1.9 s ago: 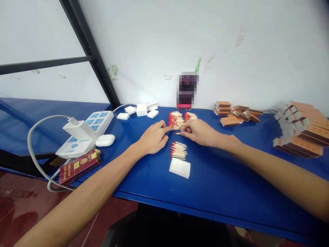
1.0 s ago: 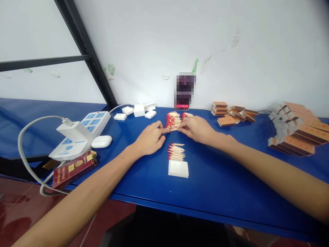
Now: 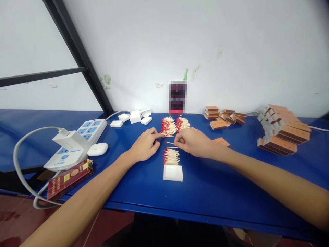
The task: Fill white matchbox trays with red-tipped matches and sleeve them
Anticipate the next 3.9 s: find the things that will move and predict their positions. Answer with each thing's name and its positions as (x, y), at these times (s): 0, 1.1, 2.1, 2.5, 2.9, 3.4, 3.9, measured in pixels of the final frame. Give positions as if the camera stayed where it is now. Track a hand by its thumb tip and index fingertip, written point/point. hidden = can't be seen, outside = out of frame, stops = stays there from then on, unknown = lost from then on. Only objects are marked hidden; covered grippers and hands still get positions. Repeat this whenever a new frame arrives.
left hand: (158, 142)/(166, 137) (162, 147)/(169, 148) (160, 141)/(164, 140) (161, 143)/(167, 142) (162, 146)/(170, 146) (160, 145)/(168, 141) (166, 145)/(171, 143)
right hand: (177, 143)/(178, 149) (183, 142)/(184, 144) (191, 136)/(191, 138) (180, 143)/(182, 147) (191, 134)/(189, 137) (185, 138)/(185, 137) (174, 144)/(175, 147)

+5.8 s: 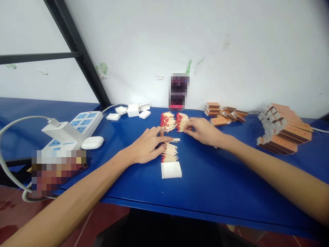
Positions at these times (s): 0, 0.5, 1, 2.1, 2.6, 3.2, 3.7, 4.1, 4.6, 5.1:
bunch of red-tipped matches: (170, 153) (170, 153) (170, 153) (170, 153) (170, 153) (169, 150) (168, 147) (166, 144) (167, 144) (174, 173)
left hand: (166, 145)/(174, 141) (163, 143)/(172, 137) (163, 142)/(171, 138) (165, 142)/(171, 139) (165, 142)/(171, 138) (170, 159)/(172, 141) (168, 155)/(171, 143) (165, 146)/(162, 147) (163, 147)/(161, 150) (169, 177)/(166, 179)
right hand: (185, 130)/(185, 133) (176, 137)/(175, 141) (184, 129)/(185, 133) (184, 128)/(184, 131) (181, 132)/(183, 134) (168, 157)/(174, 150) (167, 158)/(174, 150) (172, 145)/(172, 147) (178, 146)/(174, 149) (186, 178)/(181, 183)

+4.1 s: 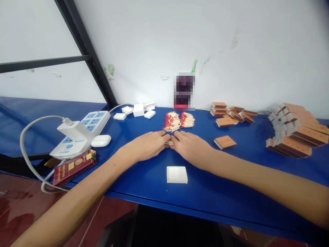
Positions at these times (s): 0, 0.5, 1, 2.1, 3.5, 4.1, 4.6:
white matchbox tray: (177, 175) (177, 175) (177, 175) (181, 173) (179, 171) (183, 165) (184, 169)
bunch of red-tipped matches: (170, 143) (171, 143) (178, 171) (180, 169) (179, 170) (184, 165) (184, 166)
orange matchbox sleeve: (225, 142) (225, 142) (225, 142) (225, 142) (225, 142) (205, 171) (204, 170)
left hand: (169, 145)/(166, 146) (168, 146)/(166, 149) (173, 175)/(171, 177) (177, 167)/(181, 172) (179, 176)/(183, 158) (180, 172)/(185, 161) (175, 172)/(190, 166)
right hand: (176, 144)/(176, 146) (182, 145)/(178, 148) (190, 177)/(185, 182) (182, 168)/(186, 180) (188, 166)/(191, 171) (210, 177)/(198, 158) (203, 176)/(196, 158)

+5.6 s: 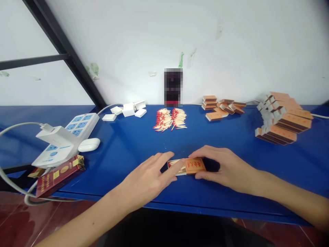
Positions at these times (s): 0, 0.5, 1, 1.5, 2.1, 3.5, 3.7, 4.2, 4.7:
orange matchbox sleeve: (195, 165) (193, 166) (193, 165) (187, 169) (180, 169) hidden hidden hidden hidden
white matchbox tray: (140, 113) (140, 113) (140, 113) (140, 113) (140, 113) (143, 131) (170, 163) (172, 178) (172, 178)
orange matchbox sleeve: (214, 117) (214, 117) (214, 117) (214, 117) (214, 117) (216, 110) (213, 117) (223, 134) (223, 134)
left hand: (174, 177)/(183, 161) (177, 179)/(187, 172) (177, 179)/(186, 172) (175, 179)/(182, 174) (175, 167)/(177, 164) (148, 131)/(151, 124) (167, 166)/(165, 159) (166, 128)/(165, 129) (173, 131)/(169, 133)
right hand: (196, 174)/(189, 159) (195, 174)/(189, 160) (195, 172)/(188, 159) (190, 177)/(182, 165) (180, 179)/(171, 169) (208, 122)/(201, 116) (220, 125)/(214, 121) (188, 129)/(186, 128) (185, 131)/(185, 135)

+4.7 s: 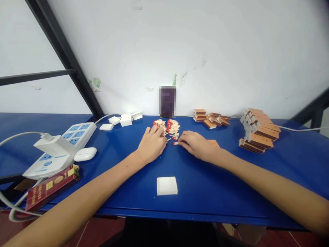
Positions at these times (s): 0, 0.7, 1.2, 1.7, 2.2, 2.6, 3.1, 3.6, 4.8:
red-tipped match: hidden hidden hidden (165, 154) (169, 169) stops
left hand: (168, 141)/(165, 143) (155, 142)/(158, 140) (163, 141)/(162, 141) (161, 153)/(160, 156) (166, 148)/(167, 148) (167, 145)/(167, 148) (170, 148)/(173, 147) (151, 140)/(151, 139) (156, 142)/(158, 141)
right hand: (179, 142)/(178, 145) (177, 137)/(173, 137) (177, 142)/(176, 142) (177, 147)/(178, 148) (176, 145)/(176, 146) (173, 158)/(175, 162) (177, 144)/(176, 145) (172, 160)/(174, 163) (182, 142)/(179, 143)

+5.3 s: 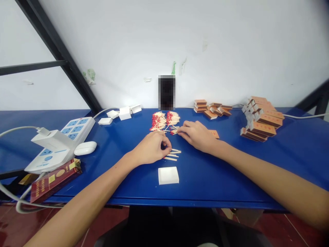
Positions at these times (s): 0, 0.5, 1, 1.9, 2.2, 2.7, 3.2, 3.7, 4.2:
left hand: (171, 148)/(172, 151) (159, 132)/(160, 132) (158, 131)/(158, 133) (167, 141)/(166, 143) (173, 142)/(172, 144) (160, 134)/(162, 134) (171, 146)/(171, 148) (155, 130)/(155, 131) (155, 131)/(155, 132)
right hand: (180, 133)/(178, 134) (177, 145)/(179, 149) (179, 134)/(178, 133) (178, 133)/(179, 135) (176, 136)/(177, 139) (173, 145)/(174, 148) (177, 132)/(176, 134) (176, 132)/(174, 133) (176, 133)/(173, 133)

